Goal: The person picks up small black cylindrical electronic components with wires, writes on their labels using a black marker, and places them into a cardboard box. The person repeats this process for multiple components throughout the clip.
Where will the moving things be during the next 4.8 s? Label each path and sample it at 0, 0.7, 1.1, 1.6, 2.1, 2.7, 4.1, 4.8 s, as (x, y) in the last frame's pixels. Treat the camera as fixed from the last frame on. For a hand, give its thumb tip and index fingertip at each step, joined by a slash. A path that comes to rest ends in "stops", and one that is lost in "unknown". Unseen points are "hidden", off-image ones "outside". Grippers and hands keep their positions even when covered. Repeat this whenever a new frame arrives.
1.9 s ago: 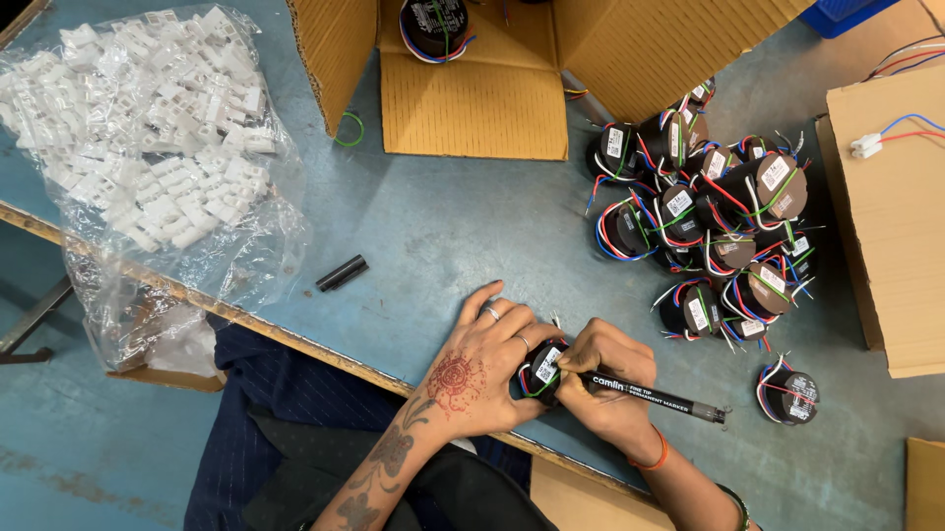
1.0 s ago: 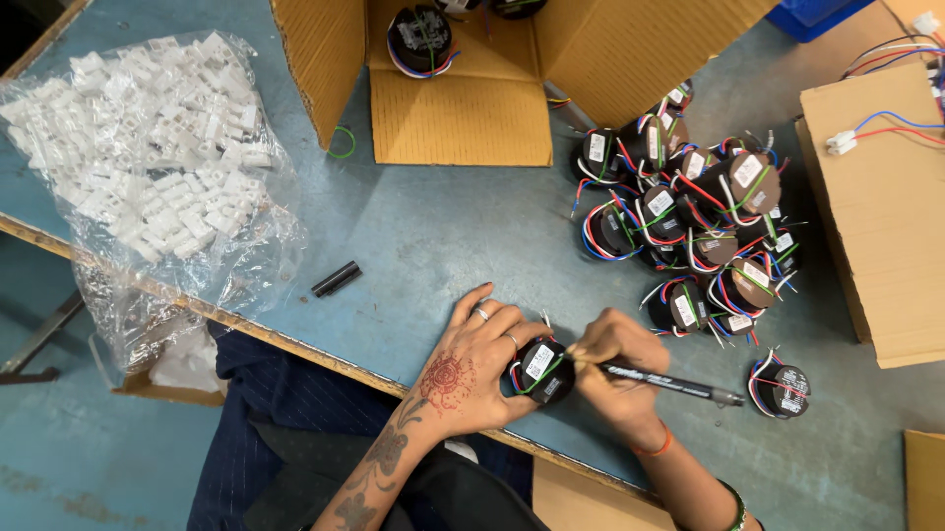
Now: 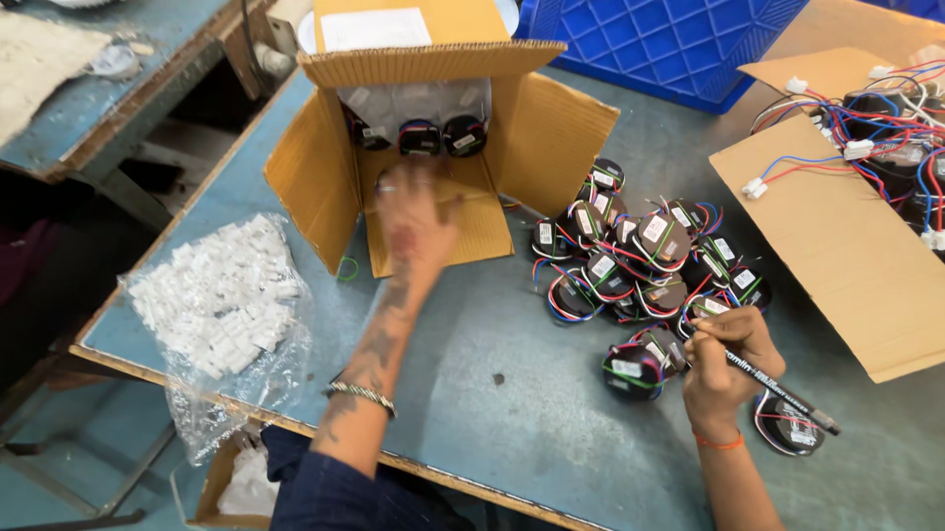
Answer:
black permanent marker: (765, 381) (741, 379) (724, 390) (707, 399) (701, 409) (591, 436) stops
black round wired component: (398, 200) (418, 216) (474, 336) (480, 370) (464, 394) (511, 426) stops
left hand: (460, 204)/(435, 167) (440, 234)/(409, 198) (473, 323)/(470, 303) (486, 394)/(495, 335) (479, 438)/(469, 350) (529, 447)/(508, 388) stops
right hand: (710, 329)/(707, 334) (685, 336)/(683, 336) (663, 345)/(661, 346) (646, 360)/(646, 360) (634, 369)/(635, 371) (525, 434)/(530, 427) (515, 427)/(522, 424) (520, 425)/(523, 420)

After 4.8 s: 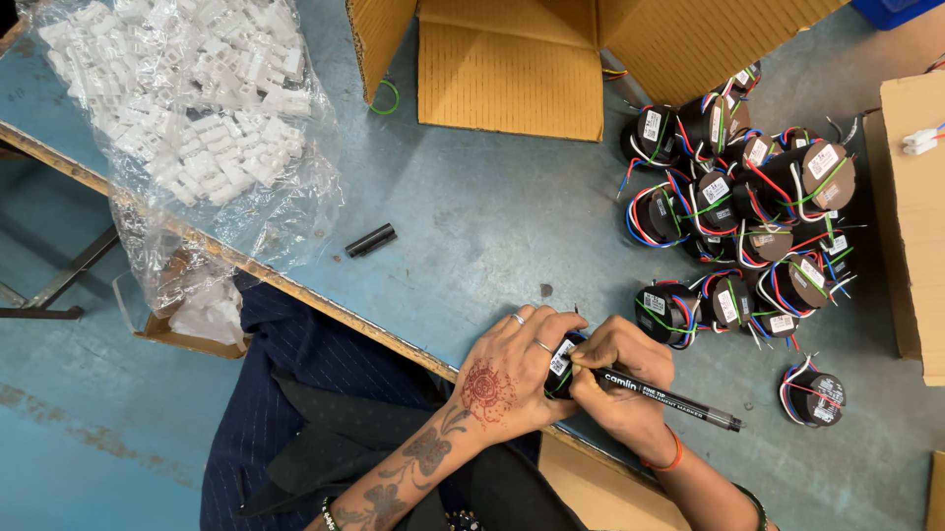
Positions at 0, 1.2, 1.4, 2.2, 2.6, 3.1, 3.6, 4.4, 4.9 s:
black permanent marker: (661, 395) (666, 390) (696, 391) (675, 465) (654, 447) (674, 448) (701, 433) (697, 400) (669, 380)
black round wired component: (564, 364) (563, 363) (566, 360) (704, 285) stops
black round wired component: outside outside outside outside outside (528, 28) (590, 279) (594, 355) (584, 351)
left hand: (579, 393)/(576, 324) (583, 396)/(578, 322) (585, 395)/(579, 313) (731, 192)/(756, 153) outside (528, 19)/outside (598, 269)/(605, 234) (580, 347)/(611, 307) (560, 318)/(583, 311)
right hand: (578, 366)/(586, 363) (583, 359)/(594, 360) (611, 356)/(622, 359) (614, 403)/(621, 406) (608, 399)/(620, 402) (614, 394)/(627, 396) (629, 378)/(637, 377) (611, 367)/(614, 368) (590, 352)/(591, 353)

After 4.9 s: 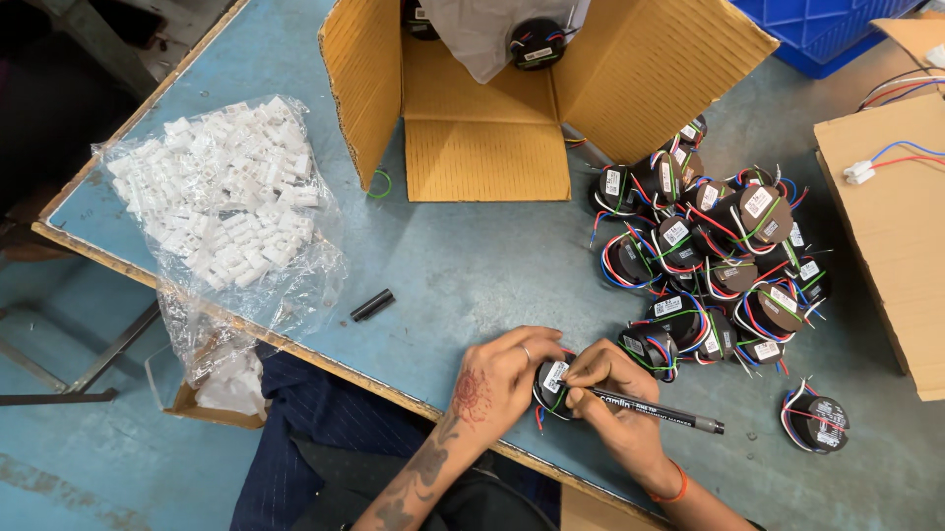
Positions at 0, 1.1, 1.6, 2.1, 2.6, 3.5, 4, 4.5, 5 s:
black permanent marker: (647, 409) (647, 414) (646, 412) (654, 408) (649, 407) (651, 401) (653, 399) (670, 450) (640, 516)
black round wired component: (558, 386) (555, 382) (553, 381) (554, 384) (555, 384) (557, 387) (558, 387) (556, 384) (738, 329)
left hand: (539, 358)/(558, 350) (557, 409)/(563, 354) (554, 407)/(561, 354) (556, 413)/(562, 354) (556, 411)/(561, 356) (556, 416)/(559, 357) (556, 417)/(559, 358) (558, 418)/(561, 354) (730, 361)/(777, 299)
right hand: (573, 388)/(574, 389) (566, 391)/(577, 392) (568, 386)/(579, 389) (574, 384)/(589, 386) (574, 385)/(586, 385) (576, 378)/(585, 380) (579, 378)/(587, 381) (590, 413)/(609, 420) (568, 470)/(579, 475)

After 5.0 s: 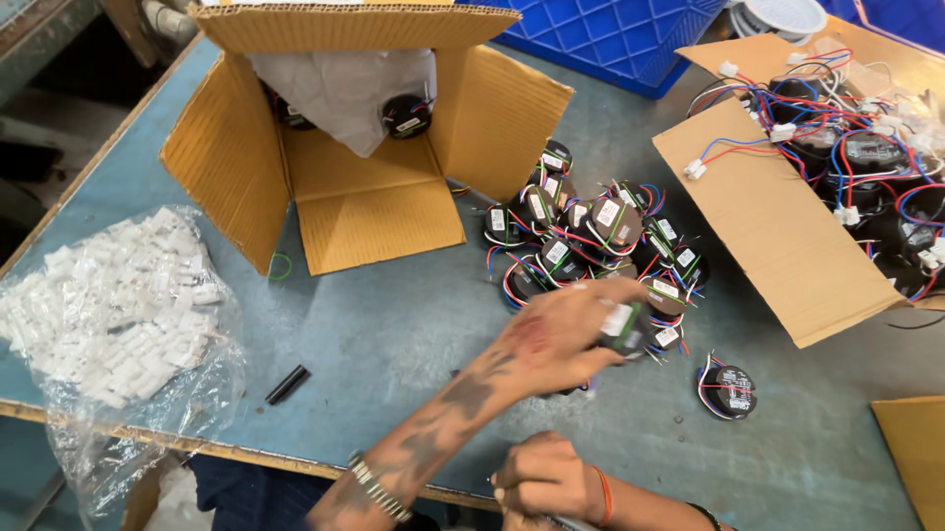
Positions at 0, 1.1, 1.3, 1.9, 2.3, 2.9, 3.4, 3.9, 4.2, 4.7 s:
black permanent marker: (569, 522) hidden hidden (588, 414) (581, 421) (567, 433) (561, 429) stops
black round wired component: (623, 326) (640, 314) stops
black round wired component: (406, 115) (419, 120) (427, 155) (495, 424) (485, 424) (482, 425) stops
left hand: (617, 357)/(635, 296) (417, 148)/(399, 119) (425, 161)/(406, 146) (495, 417)/(478, 382) (514, 449)/(486, 365) (493, 447)/(483, 390) stops
right hand: (499, 497)/(508, 498) (495, 481)/(510, 479) (500, 469)/(511, 474) (524, 402)/(525, 402) (514, 414)/(516, 413) (496, 430)/(502, 426) (490, 427)/(498, 424) (491, 424)/(498, 421) stops

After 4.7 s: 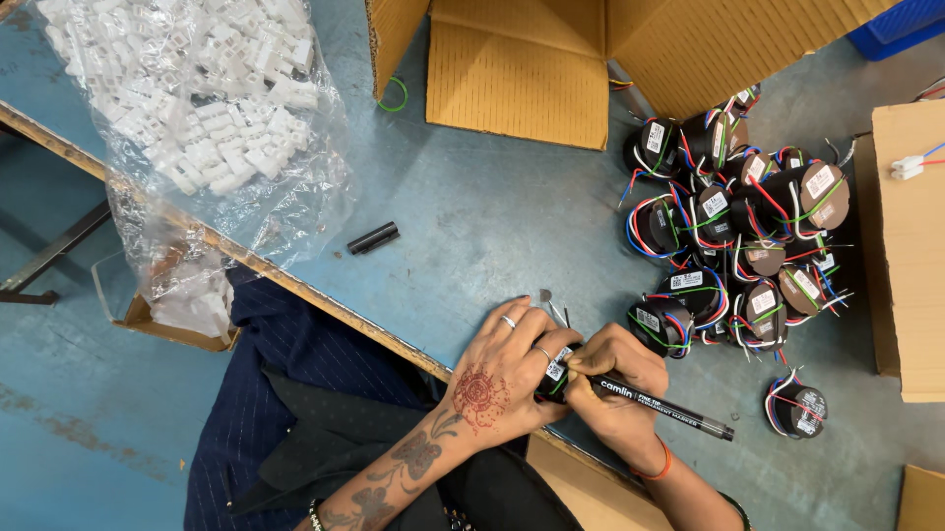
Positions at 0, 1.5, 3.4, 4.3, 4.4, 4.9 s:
black permanent marker: (656, 404) (664, 457) hidden hidden hidden hidden
black round wired component: (558, 372) (542, 310) (805, 288) stops
white packing sheet: outside outside outside outside outside (550, 65)
left hand: (566, 397)/(577, 335) (581, 352)/(591, 261) outside outside outside (566, 111)/(546, 65)
right hand: (574, 369)/(588, 372) (586, 424)/(598, 425) (552, 430)/(570, 443) (549, 400)/(563, 417) (548, 404)/(568, 418) (545, 414)/(575, 419)

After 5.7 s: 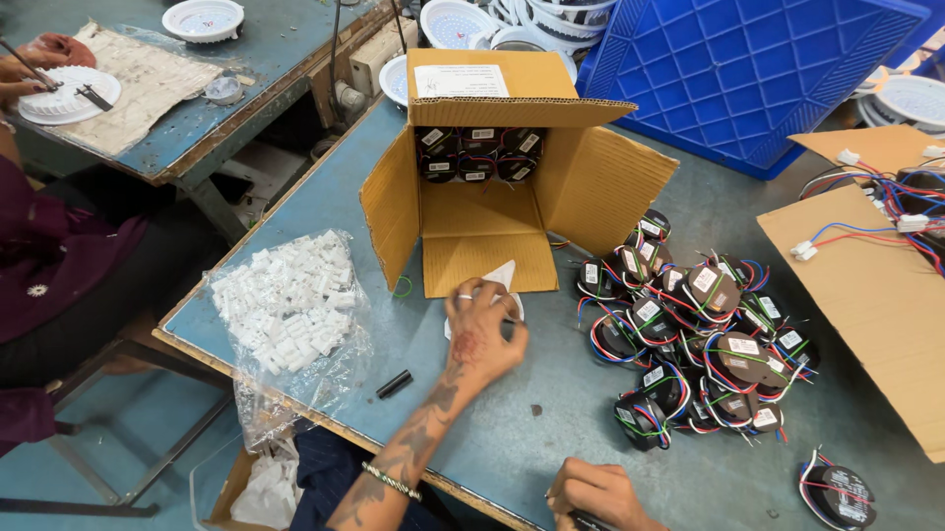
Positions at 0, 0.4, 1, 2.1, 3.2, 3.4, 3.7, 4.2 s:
white packing sheet: (487, 299) (466, 346) (479, 379) (432, 440) (171, 491) (208, 504) hidden hidden
left hand: (521, 327)/(512, 321) (509, 338)/(503, 339) (487, 377)/(503, 352) (456, 409)/(435, 440) (151, 472)/(158, 458) (128, 468)/(119, 459) (141, 392)/(124, 376) (487, 188)/(473, 159)
right hand: (554, 505)/(571, 510) (555, 500)/(570, 499) (554, 499)/(572, 495) (556, 490)/(574, 493) (576, 449)/(587, 448) (575, 455)/(585, 453) (555, 496)/(571, 494) (547, 493)/(566, 498)

